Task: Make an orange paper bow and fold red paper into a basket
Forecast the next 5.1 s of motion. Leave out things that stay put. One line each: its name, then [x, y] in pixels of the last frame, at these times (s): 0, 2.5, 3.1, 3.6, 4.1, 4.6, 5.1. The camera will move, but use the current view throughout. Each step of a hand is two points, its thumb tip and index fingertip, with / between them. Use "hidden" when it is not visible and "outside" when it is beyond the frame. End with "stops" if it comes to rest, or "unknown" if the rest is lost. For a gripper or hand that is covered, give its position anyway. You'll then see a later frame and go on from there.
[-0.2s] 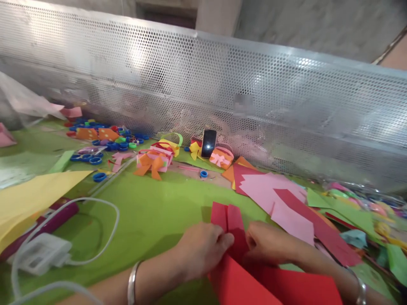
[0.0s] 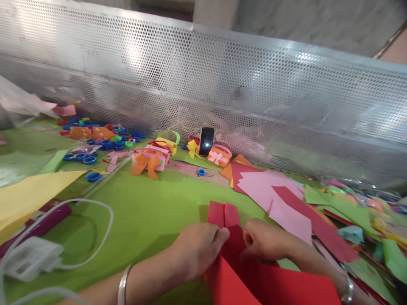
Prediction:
large red paper sheet: [238, 264] [257, 275] [257, 271] [253, 267] [250, 270] [246, 271] [244, 277]
left hand: [222, 228]/[221, 251] [231, 250]/[249, 254] [223, 243]/[238, 247] [227, 246]/[238, 247] [233, 251]/[239, 251] [225, 247]/[242, 247] [213, 251]/[215, 269]
right hand: [247, 258]/[262, 262] [273, 274]/[267, 281] [271, 253]/[262, 267] [258, 255]/[250, 264] [248, 249]/[259, 255] [258, 258]/[244, 270] [252, 269]/[241, 274]

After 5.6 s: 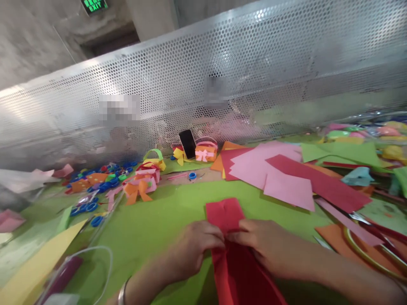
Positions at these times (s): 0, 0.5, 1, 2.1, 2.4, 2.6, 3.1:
large red paper sheet: [237, 258] [237, 259] [237, 260] [240, 256] [250, 277] [248, 283] [239, 254]
left hand: [213, 244]/[229, 253] [220, 229]/[217, 210] [229, 247]/[219, 211] [232, 250]/[221, 212] [219, 233]/[215, 207] [210, 234]/[211, 215] [221, 237]/[219, 223]
right hand: [249, 248]/[228, 245] [254, 247]/[225, 241] [250, 239]/[226, 225] [233, 226]/[225, 207] [258, 211]/[251, 199] [262, 228]/[264, 233] [245, 226]/[243, 203]

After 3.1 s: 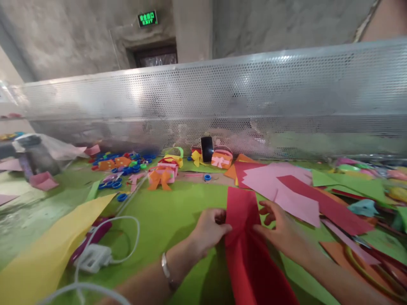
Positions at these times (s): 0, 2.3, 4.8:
large red paper sheet: [248, 247] [221, 255] [222, 259]
dark blue glue gun: hidden [261, 221] [368, 232]
left hand: [235, 229]/[233, 218] [214, 228]/[224, 220] [232, 238]/[230, 209]
right hand: [257, 225]/[256, 207] [263, 226]/[270, 239] [240, 222]/[228, 224]

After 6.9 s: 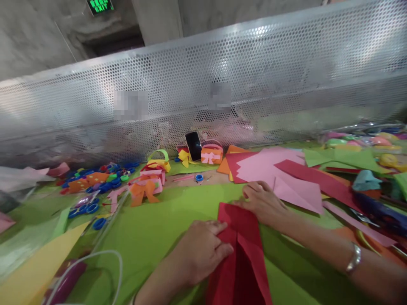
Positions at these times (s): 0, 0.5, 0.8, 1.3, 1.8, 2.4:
large red paper sheet: [242, 258] [241, 257] [244, 260] [245, 274] [243, 269] [244, 260]
left hand: [234, 245]/[227, 257] [233, 243]/[237, 226] [235, 242]/[237, 228] [235, 241]/[239, 226] [217, 245]/[215, 211] [224, 253]/[214, 210]
right hand: [246, 203]/[232, 204] [245, 210]/[233, 207] [242, 209]/[234, 205] [271, 254]/[247, 247] [262, 242]/[244, 222] [249, 232]/[241, 212]

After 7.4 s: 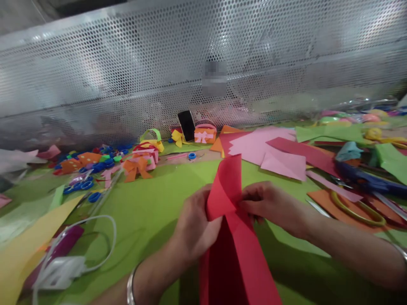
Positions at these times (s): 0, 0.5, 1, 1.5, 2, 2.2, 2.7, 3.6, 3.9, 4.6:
large red paper sheet: [232, 233] [227, 229] [229, 234] [233, 233] [240, 241] [242, 245] [238, 247] [235, 237] [237, 234] [238, 241]
left hand: [223, 212]/[226, 205] [223, 212]/[225, 192] [218, 201]/[218, 200] [221, 198]/[220, 199] [232, 210]/[231, 208] [231, 211]/[231, 213] [233, 216]/[230, 220] [219, 216]/[227, 217] [223, 221]/[228, 212] [221, 237]/[230, 212]
right hand: [241, 209]/[238, 214] [240, 215]/[235, 220] [235, 200]/[240, 201] [252, 209]/[255, 217] [246, 208]/[241, 205] unknown

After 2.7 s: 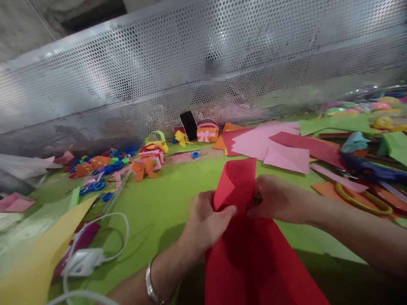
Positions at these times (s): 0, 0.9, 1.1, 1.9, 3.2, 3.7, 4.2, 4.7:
large red paper sheet: [242, 237] [239, 228] [240, 226] [241, 233] [240, 230] [253, 244] [247, 250] [248, 252]
left hand: [236, 210]/[233, 213] [223, 210]/[230, 211] [227, 214]/[232, 206] [225, 229]/[233, 206] [224, 220]/[231, 206] [231, 225]/[217, 217] [211, 225]/[224, 229] [219, 230]/[244, 222]
right hand: [253, 214]/[249, 214] [247, 210]/[238, 209] [244, 212]/[240, 216] [244, 215]/[252, 219] [247, 217]/[235, 207] [255, 218]/[262, 211] [278, 227]/[254, 228] [255, 224]/[259, 222]

